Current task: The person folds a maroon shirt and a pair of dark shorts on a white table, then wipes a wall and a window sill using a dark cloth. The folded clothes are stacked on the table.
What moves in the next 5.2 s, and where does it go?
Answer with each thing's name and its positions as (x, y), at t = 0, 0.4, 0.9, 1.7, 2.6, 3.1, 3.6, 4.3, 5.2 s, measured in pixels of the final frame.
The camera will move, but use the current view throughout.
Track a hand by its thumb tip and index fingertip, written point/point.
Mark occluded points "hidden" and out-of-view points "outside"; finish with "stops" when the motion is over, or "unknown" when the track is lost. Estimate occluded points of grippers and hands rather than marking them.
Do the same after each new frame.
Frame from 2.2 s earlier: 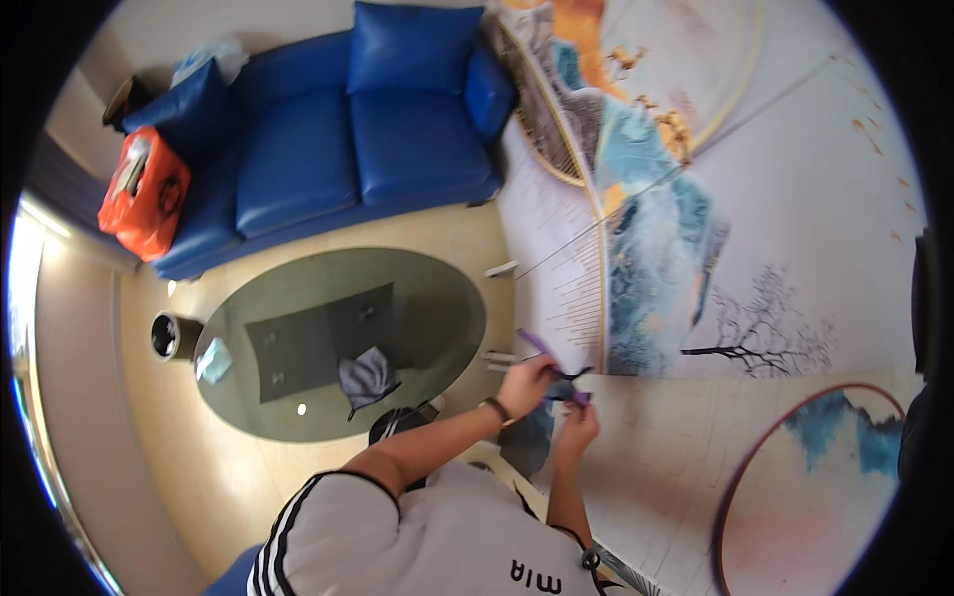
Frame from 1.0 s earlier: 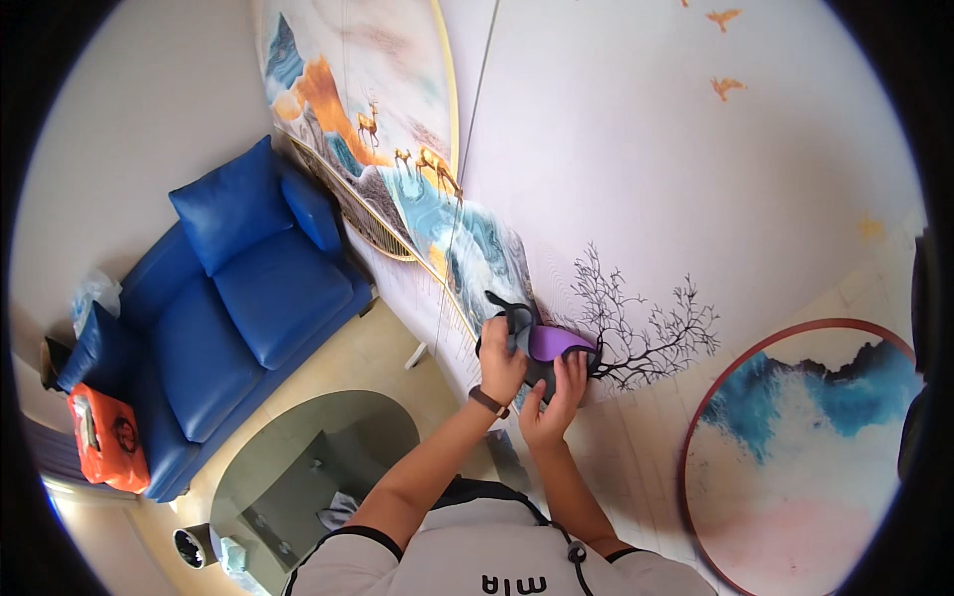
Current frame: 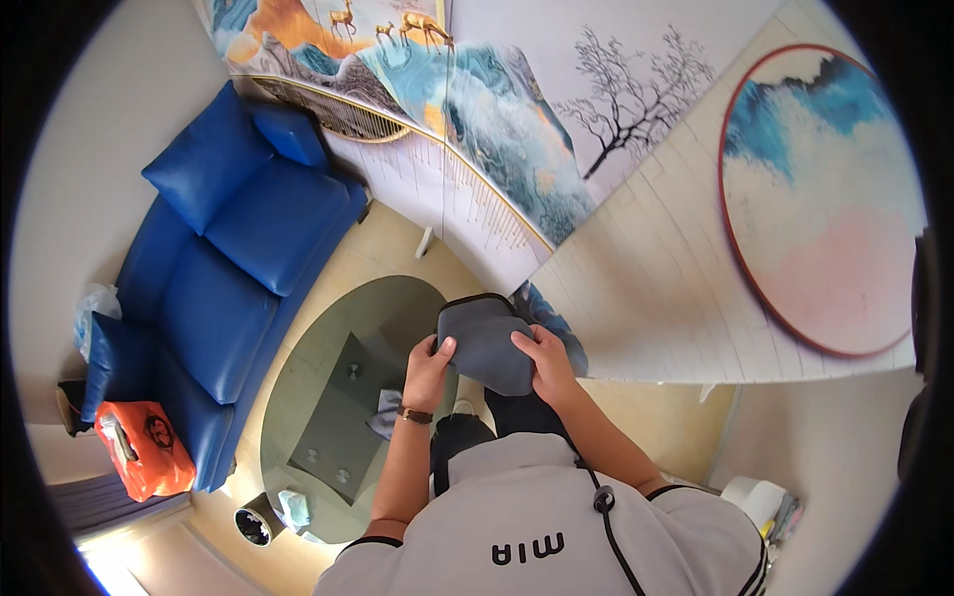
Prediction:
gray and purple cloth: (484, 341) (522, 397) (635, 483) (697, 561) (733, 530) (763, 506) (765, 494) hidden hidden
left hand: (450, 337)/(456, 336) (468, 375)/(465, 354) (603, 483)/(612, 470) (723, 557)/(715, 557) (747, 522)/(746, 515) (769, 494)/(776, 486) (736, 506)/(747, 501) (679, 499)/(679, 494) (517, 529)/(515, 527)
right hand: (515, 333)/(515, 332) (569, 414)/(568, 389) (647, 505)/(654, 501) (700, 550)/(703, 541) (738, 529)/(740, 524) (762, 509)/(761, 509) (752, 494)/(763, 494) (703, 481)/(702, 475) (435, 410)/(437, 400)

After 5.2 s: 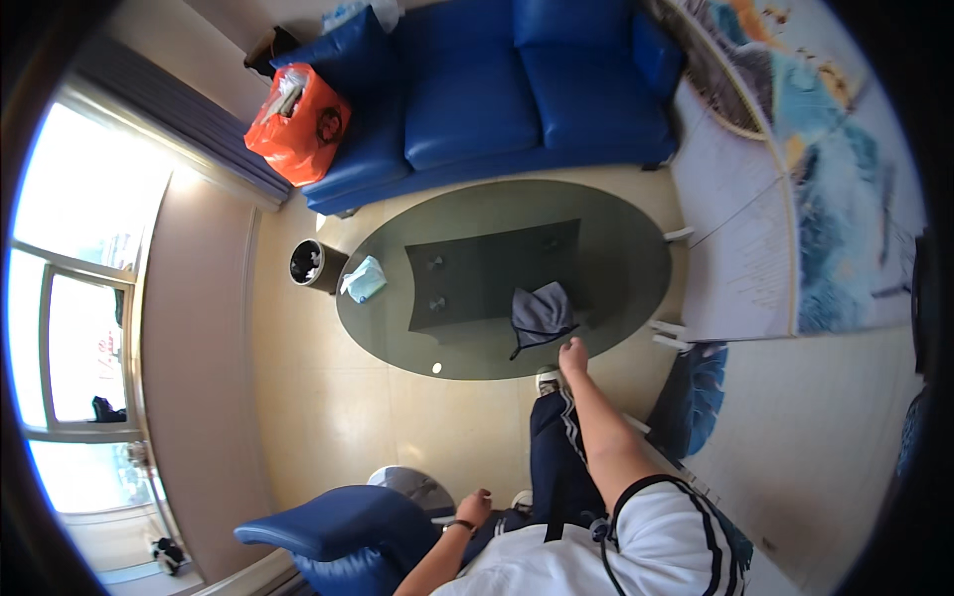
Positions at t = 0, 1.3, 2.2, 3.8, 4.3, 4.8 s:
gray cloth with black trim: (541, 314) (450, 372) (293, 383) (139, 410) (148, 371) (154, 363)
left hand: (490, 498)/(490, 493) (414, 370)/(417, 354) (256, 395)/(256, 390) (131, 425)/(133, 422) (153, 381)/(146, 380) (153, 360)/(147, 354)
right hand: (561, 343)/(571, 339) (466, 351)/(452, 338) (324, 359)/(328, 353) (139, 395)/(143, 398) (149, 377)/(144, 367) (151, 371)/(147, 358)

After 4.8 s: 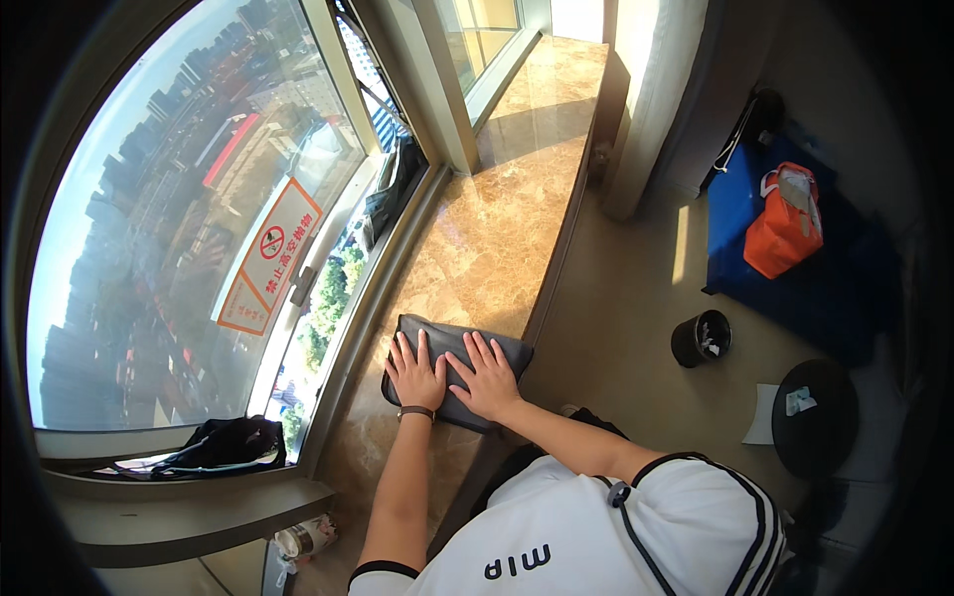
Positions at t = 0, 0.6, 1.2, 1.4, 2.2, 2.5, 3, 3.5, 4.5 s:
gray cloth with black trim: (455, 370) (486, 281) (518, 202) (526, 178) (558, 102) (565, 84) (573, 66) (578, 78) (535, 184)
left hand: (442, 358)/(419, 333) (478, 267)/(457, 244) (507, 191)/(488, 173) (517, 167)/(499, 150) (553, 96)/(539, 85) (560, 79)/(547, 68) (568, 60)/(555, 51) (578, 73)/(561, 65) (536, 211)/(542, 239)
right hand: (452, 388)/(449, 354) (491, 287)/(489, 260) (525, 199)/(521, 180) (534, 175)/(531, 158) (566, 101)/(565, 88) (572, 82)/(571, 71) (579, 63)/(576, 54) (590, 80)/(581, 69) (559, 184)/(534, 193)

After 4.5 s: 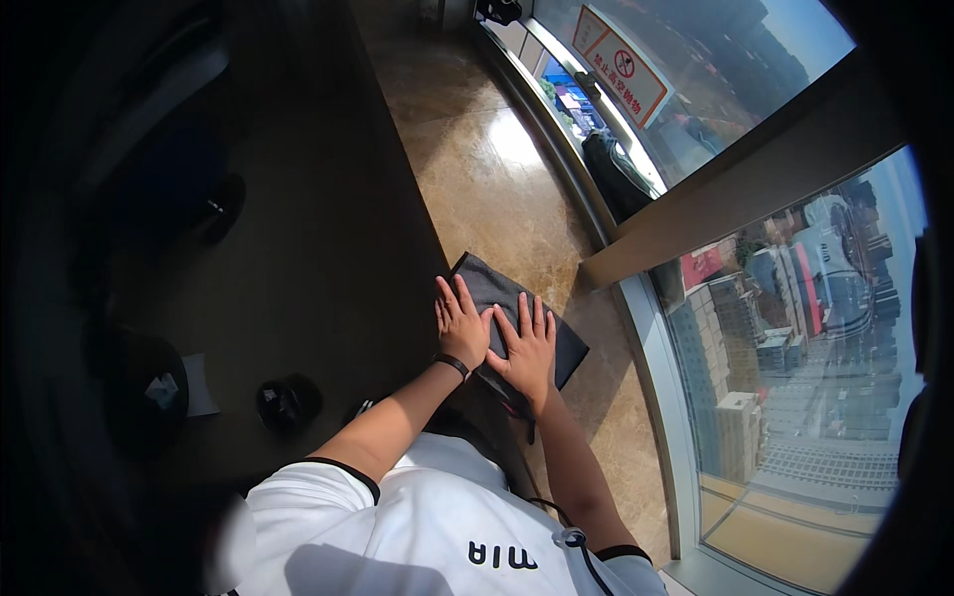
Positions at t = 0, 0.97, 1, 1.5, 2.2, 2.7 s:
gray cloth with black trim: (511, 329) (467, 179) (465, 169) (434, 116) (396, 57) (389, 40)
left hand: (490, 310)/(457, 276) (438, 155)/(420, 168) (437, 149)/(421, 162) (414, 102)/(402, 116) (379, 50)/(371, 61) (373, 34)/(365, 44)
right hand: (488, 348)/(500, 307) (460, 170)/(463, 148) (458, 164)/(462, 143) (432, 108)/(432, 92) (393, 48)/(392, 40) (387, 33)/(389, 25)

